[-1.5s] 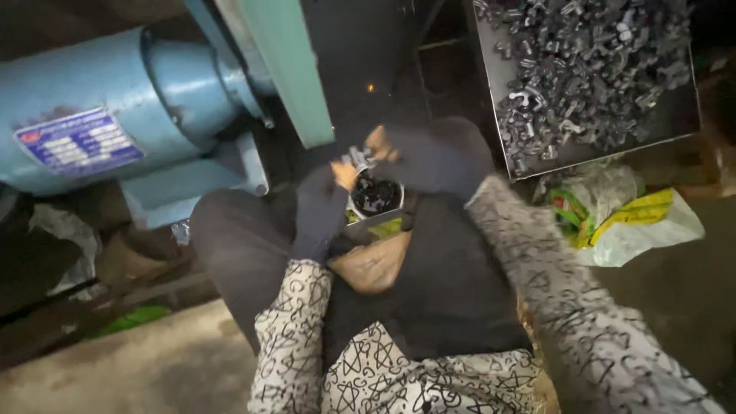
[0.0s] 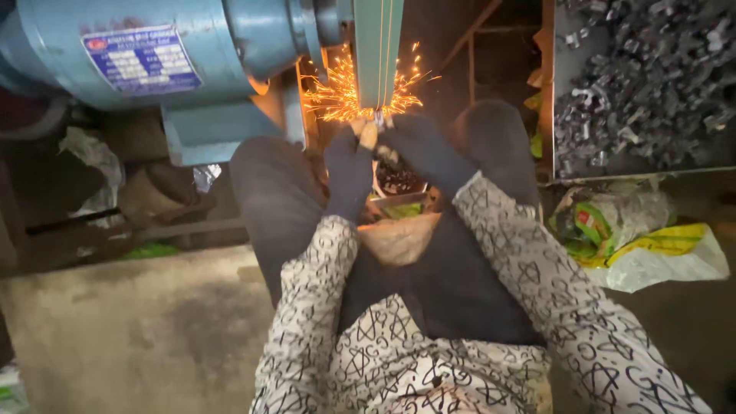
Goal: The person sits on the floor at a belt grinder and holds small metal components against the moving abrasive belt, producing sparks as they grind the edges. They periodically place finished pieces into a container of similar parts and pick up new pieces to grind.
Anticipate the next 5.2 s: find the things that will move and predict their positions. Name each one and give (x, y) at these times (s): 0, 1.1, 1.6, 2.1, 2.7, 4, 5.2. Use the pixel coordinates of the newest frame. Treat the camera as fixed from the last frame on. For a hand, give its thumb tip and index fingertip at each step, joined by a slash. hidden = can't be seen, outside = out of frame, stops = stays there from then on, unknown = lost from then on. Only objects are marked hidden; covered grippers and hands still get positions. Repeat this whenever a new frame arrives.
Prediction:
small metal component: (381, 121) (388, 126) (394, 114) (385, 136) (393, 119) hidden hidden
small metal component: hidden hidden hidden hidden hidden (394, 150) (391, 108)
left hand: (372, 126)/(376, 118) (381, 137)/(388, 129) (379, 125)/(380, 124) (377, 139)/(372, 122) (376, 128)/(380, 124) (384, 147)/(384, 132) (385, 124)/(390, 132)
right hand: (382, 132)/(381, 135) (395, 138)/(389, 137) (398, 119)/(398, 119) (397, 157)/(389, 140) (398, 125)/(390, 122) (392, 157)/(391, 157) (396, 121)/(387, 119)

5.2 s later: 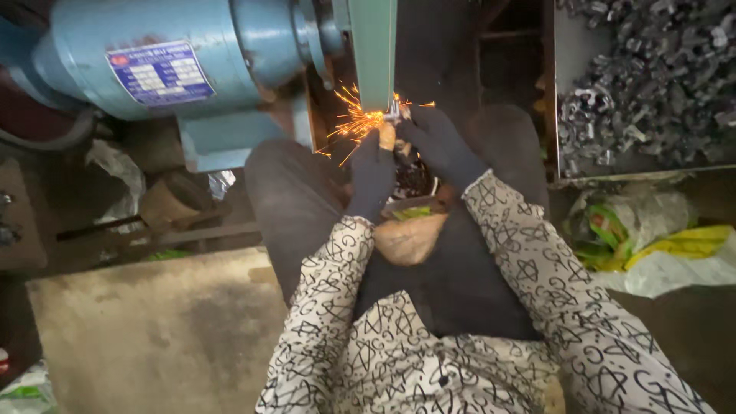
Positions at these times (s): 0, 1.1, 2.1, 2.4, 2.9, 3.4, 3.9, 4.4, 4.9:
small metal component: (394, 113) (395, 117) (388, 130) (389, 121) (404, 139) hidden hidden hidden hidden
small metal component: hidden hidden hidden hidden hidden hidden (388, 151) (384, 122) (395, 115)
left hand: (388, 128)/(395, 136) (384, 127)/(386, 124) (377, 137)/(375, 124) (373, 130)/(376, 130) (400, 162)/(400, 154) (406, 150)/(421, 154) (375, 140)/(384, 133) (376, 130)/(375, 125) (388, 129)/(391, 131)
right hand: (398, 125)/(390, 123) (399, 122)/(401, 126) (396, 139)/(389, 142) (396, 130)/(390, 128) (465, 121)/(461, 101) (480, 127)/(473, 116) (381, 162)/(380, 168) (385, 135)/(387, 145) (400, 131)/(392, 129)

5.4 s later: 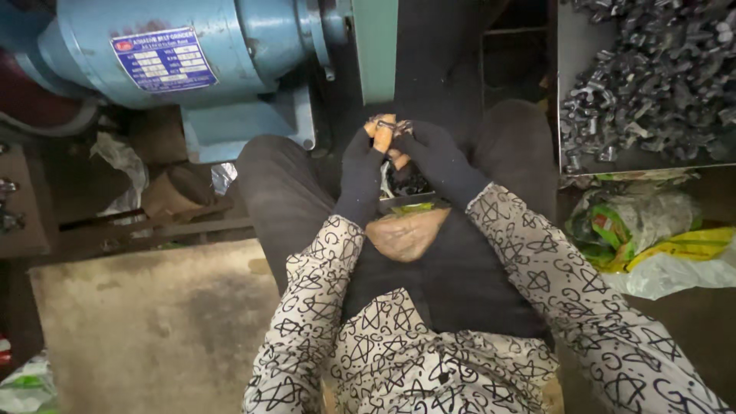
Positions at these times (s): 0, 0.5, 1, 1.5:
small metal component: (391, 127) (400, 111) (394, 133) (395, 115)
right hand: (398, 136)/(393, 136) (405, 116)/(408, 116) (401, 150)/(394, 137) (398, 123)/(391, 122)

